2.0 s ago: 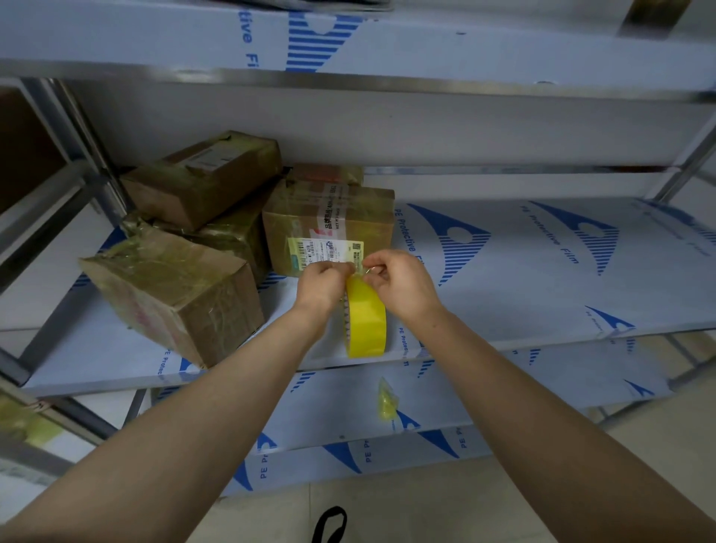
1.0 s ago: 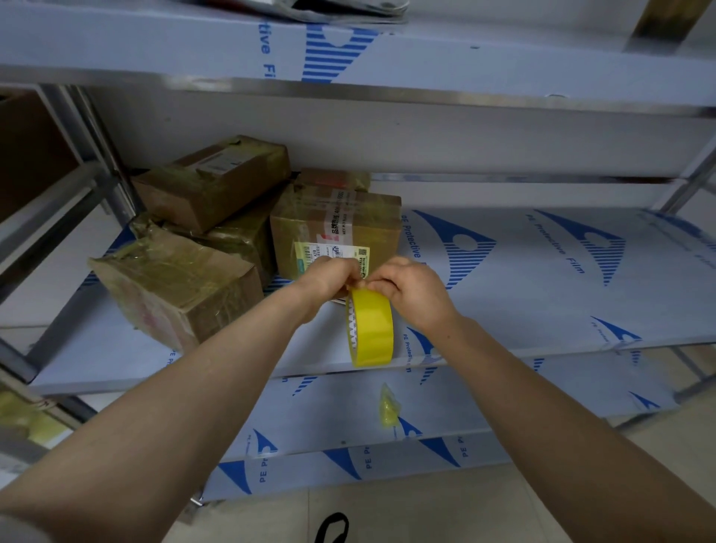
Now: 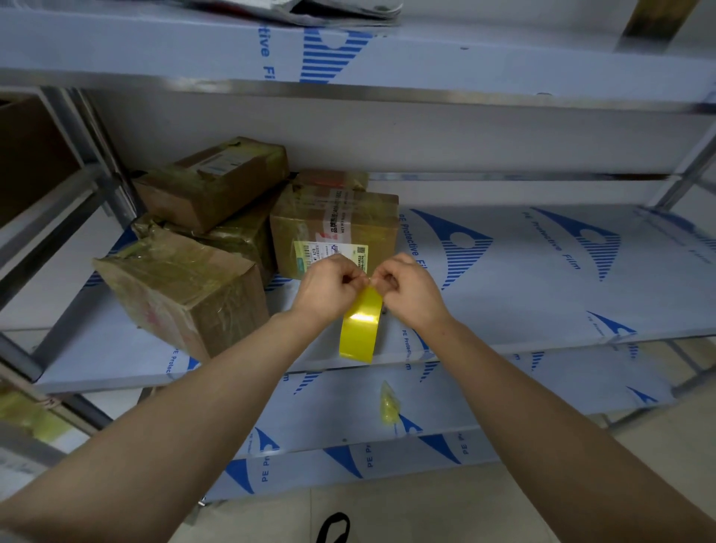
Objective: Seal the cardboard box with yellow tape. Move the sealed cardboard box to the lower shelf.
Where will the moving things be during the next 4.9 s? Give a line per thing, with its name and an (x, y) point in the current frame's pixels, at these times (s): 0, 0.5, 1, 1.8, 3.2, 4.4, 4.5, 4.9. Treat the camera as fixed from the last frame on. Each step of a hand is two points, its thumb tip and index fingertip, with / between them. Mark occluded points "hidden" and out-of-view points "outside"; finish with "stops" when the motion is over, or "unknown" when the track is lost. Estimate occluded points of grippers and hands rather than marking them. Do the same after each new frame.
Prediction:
yellow tape roll: (360, 324) (343, 313) (330, 319) stops
cardboard box with red print: (183, 291) (183, 291) (196, 302) (161, 302) (160, 305) (613, 282) (675, 295) outside
left hand: (361, 278)/(361, 274) (322, 287)/(328, 299) (127, 247)/(150, 234) (218, 293)/(222, 266) (49, 267)/(106, 280) (553, 202)/(542, 245) (622, 211)/(601, 253) outside
right hand: (377, 278)/(374, 281) (324, 342)/(347, 280) (298, 348)/(300, 299) (195, 353)/(242, 237) (219, 258)/(234, 263) (692, 273)/(630, 293) outside/(688, 301) outside

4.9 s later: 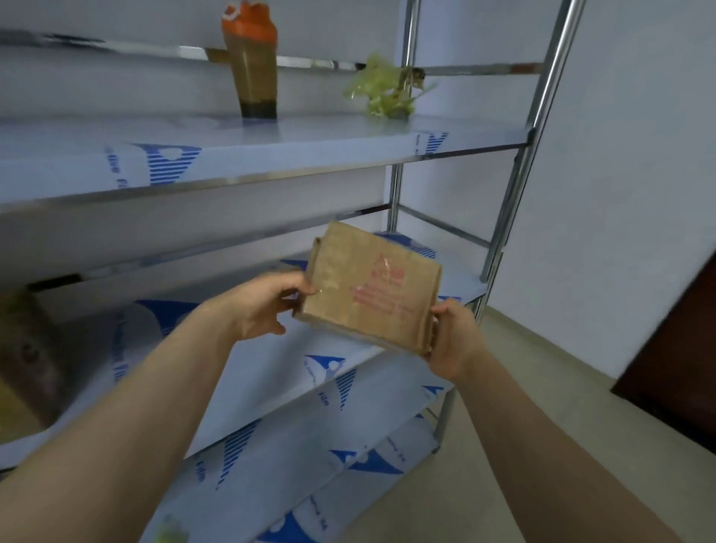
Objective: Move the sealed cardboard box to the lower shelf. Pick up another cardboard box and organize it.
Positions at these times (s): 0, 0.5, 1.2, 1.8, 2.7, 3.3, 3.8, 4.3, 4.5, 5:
cardboard box with red print: (370, 287) (390, 255) (386, 236) stops
left hand: (315, 299)/(324, 291) (367, 217)/(376, 221) (374, 225)/(380, 228) (395, 237)/(395, 232) (309, 317)/(287, 290) (49, 509)/outside outside outside outside outside
right hand: (427, 311)/(416, 309) (434, 251)/(428, 265) (422, 229)/(416, 236) (416, 232)/(413, 229) (313, 303)/(299, 291) (72, 445)/(56, 430) outside outside outside outside

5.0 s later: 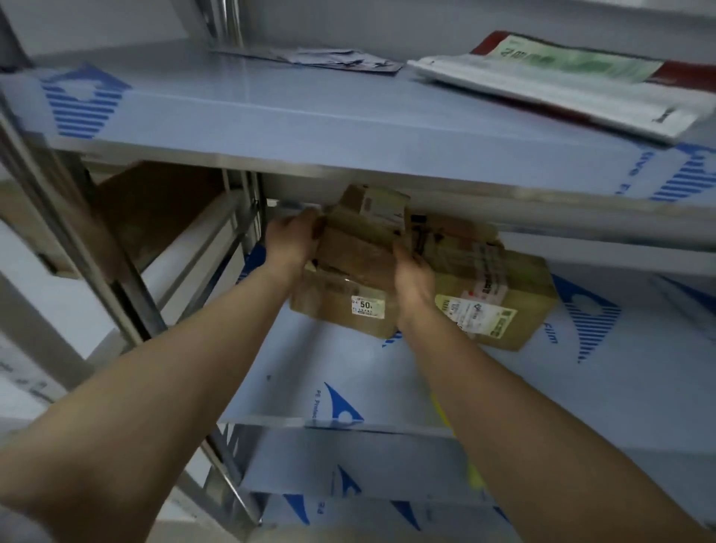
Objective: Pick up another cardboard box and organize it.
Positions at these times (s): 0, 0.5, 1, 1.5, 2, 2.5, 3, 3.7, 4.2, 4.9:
flat cardboard box with white and yellow label: (360, 237) (388, 312) (487, 358) (412, 340) (380, 319) (378, 335) (375, 318) (345, 340) (324, 377) (324, 376)
left hand: (316, 210)/(323, 224) (326, 263)/(269, 243) (392, 305)/(393, 295) (301, 277)/(313, 289) (278, 264)/(286, 279) (284, 256)/(294, 275) (271, 252)/(285, 245) (225, 283)/(268, 303) (251, 335)/(253, 346) (248, 368)/(258, 367)
right hand: (396, 240)/(399, 251) (479, 360)/(442, 362) (614, 407)/(567, 389) (515, 397)/(504, 368) (496, 326)/(452, 343) (483, 344)/(453, 360) (475, 355)/(455, 365) (444, 362)/(435, 357) (411, 376)/(399, 375) (408, 373)/(416, 358)

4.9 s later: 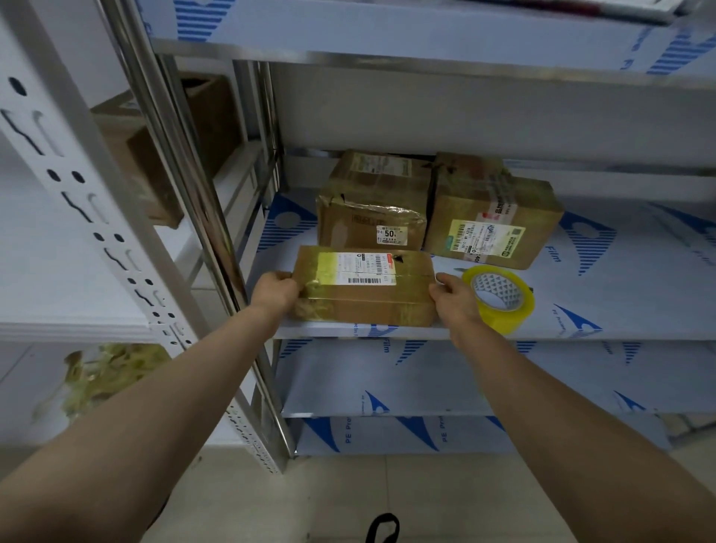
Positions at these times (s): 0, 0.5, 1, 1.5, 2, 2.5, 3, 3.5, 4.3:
left hand: (296, 286)/(303, 287) (311, 288)/(311, 278) (313, 285)/(309, 285) (318, 282)/(302, 265) (315, 272)/(294, 263) (320, 282)/(294, 266) (302, 271)/(293, 266) (304, 258)/(292, 238) (393, 281)/(384, 253)
right hand: (434, 283)/(439, 273) (336, 287)/(330, 272) (319, 287)/(320, 285) (321, 288)/(323, 285) (331, 288)/(325, 281) (337, 289)/(327, 284) (337, 289)/(329, 285) (393, 266)/(391, 248) (414, 278)/(399, 257)

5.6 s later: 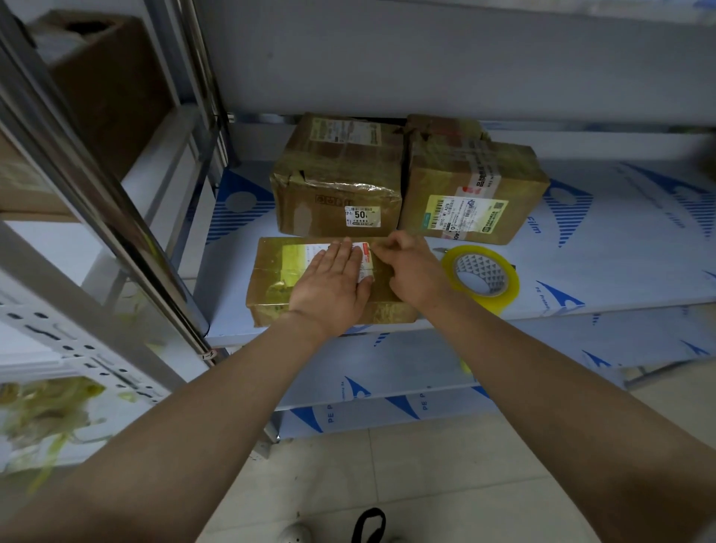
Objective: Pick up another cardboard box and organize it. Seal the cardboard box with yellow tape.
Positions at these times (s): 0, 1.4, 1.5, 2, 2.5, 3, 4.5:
yellow tape roll: (479, 279) (479, 279) (479, 279) (475, 287) (470, 281) (482, 292) (409, 330)
left hand: (368, 272)/(356, 240) (367, 271)/(355, 240) (367, 272)/(356, 241) (391, 296)/(363, 241) (407, 297)/(397, 238) (470, 278)/(460, 260) (381, 219)/(370, 235)
right hand: (392, 266)/(371, 238) (389, 274)/(372, 238) (385, 275)/(368, 242) (461, 267)/(438, 245) (477, 317)/(482, 288) (491, 338)/(494, 315) (414, 305)/(411, 319)

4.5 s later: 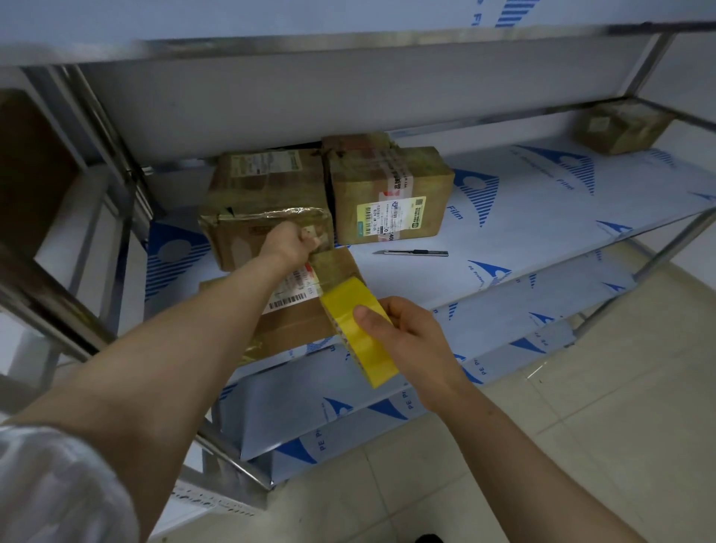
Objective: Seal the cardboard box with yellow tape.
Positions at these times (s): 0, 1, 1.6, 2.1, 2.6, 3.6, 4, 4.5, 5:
yellow tape roll: (362, 331) (347, 324) (350, 326) (346, 323) (357, 365) (358, 362) (359, 361) (374, 359) (352, 265)
flat cardboard box with white and yellow label: (285, 305) (285, 305) (285, 305) (282, 304) (288, 302) (289, 302) (291, 299) (297, 323) (272, 297)
left hand: (315, 237)/(309, 254) (323, 247)/(322, 256) (300, 239)/(299, 249) (349, 252)/(337, 254) (348, 251)/(334, 257) (367, 250)/(347, 242) (371, 282)/(344, 242) (328, 340)/(336, 254) (312, 276)/(324, 266)
right hand: (356, 306)/(356, 320) (339, 297)/(339, 315) (343, 291)/(346, 311) (349, 306)/(338, 322) (361, 342)/(373, 380) (360, 344)/(371, 378) (362, 341)/(365, 374) (375, 335)/(378, 356) (334, 208)/(337, 244)

